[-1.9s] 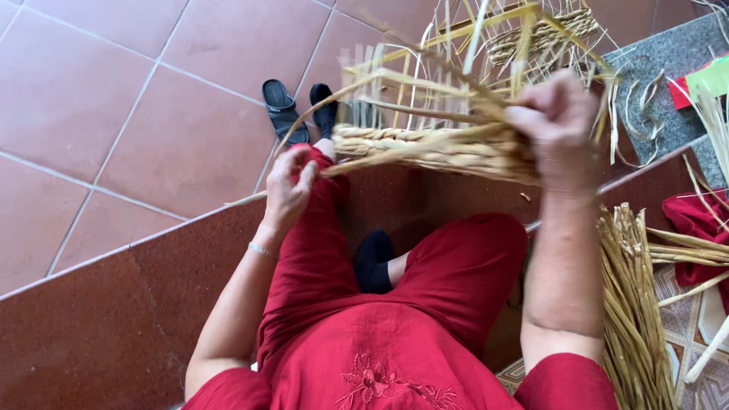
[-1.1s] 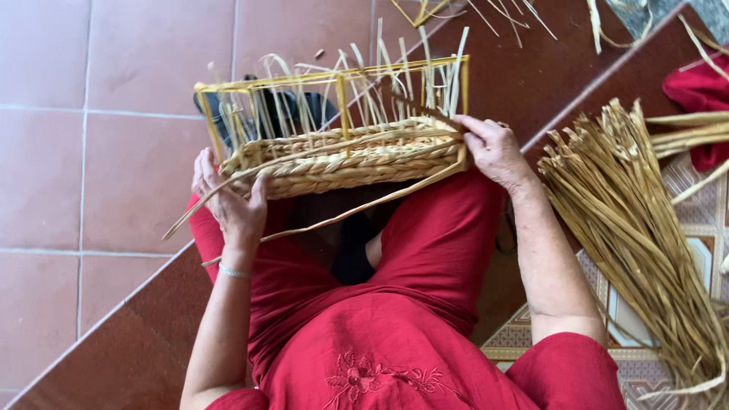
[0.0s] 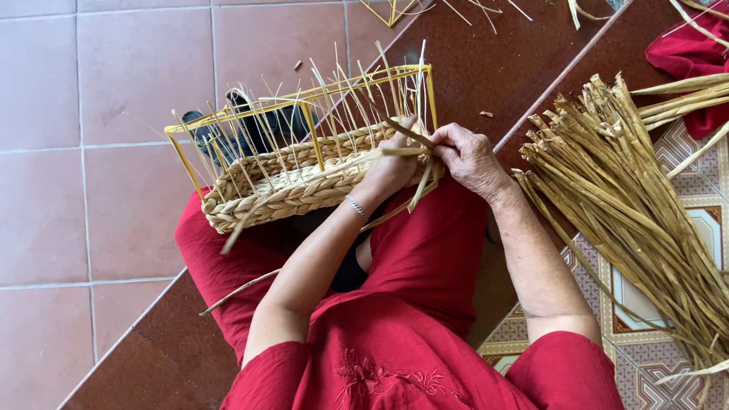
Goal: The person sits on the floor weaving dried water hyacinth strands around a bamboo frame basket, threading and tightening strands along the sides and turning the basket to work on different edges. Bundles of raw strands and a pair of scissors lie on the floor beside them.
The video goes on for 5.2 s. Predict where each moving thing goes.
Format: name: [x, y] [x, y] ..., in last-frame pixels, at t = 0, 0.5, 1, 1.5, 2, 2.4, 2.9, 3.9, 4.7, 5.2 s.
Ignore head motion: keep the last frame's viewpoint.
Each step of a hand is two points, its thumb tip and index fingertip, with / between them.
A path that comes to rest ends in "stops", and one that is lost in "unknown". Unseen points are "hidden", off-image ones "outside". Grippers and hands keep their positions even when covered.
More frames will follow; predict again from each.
long water hyacinth strand: [268, 277] [311, 268] [350, 259] [360, 248] [362, 246] [302, 235] [287, 187] [309, 186] [356, 252] [343, 262]
left hand: [418, 145]/[419, 119] [416, 184]/[419, 165] [359, 179]/[361, 166] [350, 186]/[351, 179] [366, 189]/[367, 177] [379, 204]/[384, 192] [356, 167]/[363, 150] [392, 138]/[404, 142] [360, 174]/[361, 168] [355, 182]/[338, 181]
right hand: [436, 146]/[434, 140] [420, 145]/[423, 145] [415, 166]/[416, 156] [419, 146]/[419, 146] [417, 133]/[411, 126] [415, 144]/[411, 138] [418, 159]/[410, 146] [433, 137]/[426, 132] [407, 142]/[410, 147] [408, 135]/[411, 113]

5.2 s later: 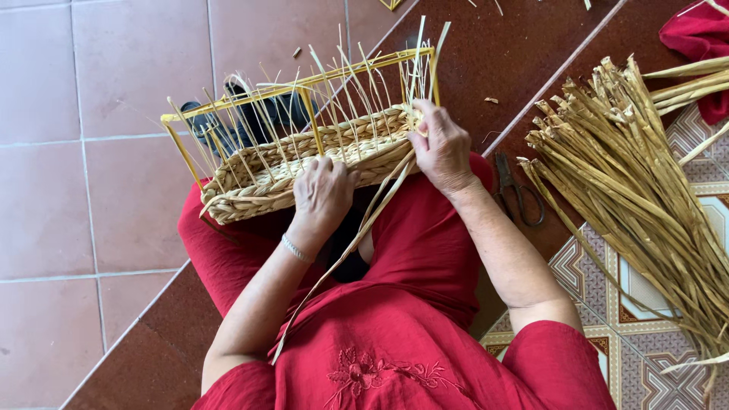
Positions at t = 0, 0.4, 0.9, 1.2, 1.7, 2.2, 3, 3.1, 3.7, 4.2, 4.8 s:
long water hyacinth strand: [347, 253] [386, 178] [240, 147] [239, 173] [289, 222] [357, 215] [341, 225] [343, 226] [335, 235] [300, 200] [280, 142]
left hand: [359, 172]/[342, 172] [370, 193]/[370, 190] [350, 154]/[364, 142] [383, 149]/[382, 138] [369, 161]/[387, 159] [348, 163]/[345, 123] [338, 177]/[332, 174] [341, 190]/[335, 189] [274, 203]/[272, 172] [314, 197]/[317, 191] [313, 166]/[320, 164]
right hand: [412, 123]/[415, 101] [402, 131]/[398, 126] [405, 144]/[403, 137] [411, 139]/[410, 133] [405, 134]/[405, 128] [407, 141]/[398, 143] [398, 137]/[399, 134] [397, 134]/[402, 134] [398, 126]/[401, 108] [397, 127]/[384, 122] [387, 146]/[388, 136]

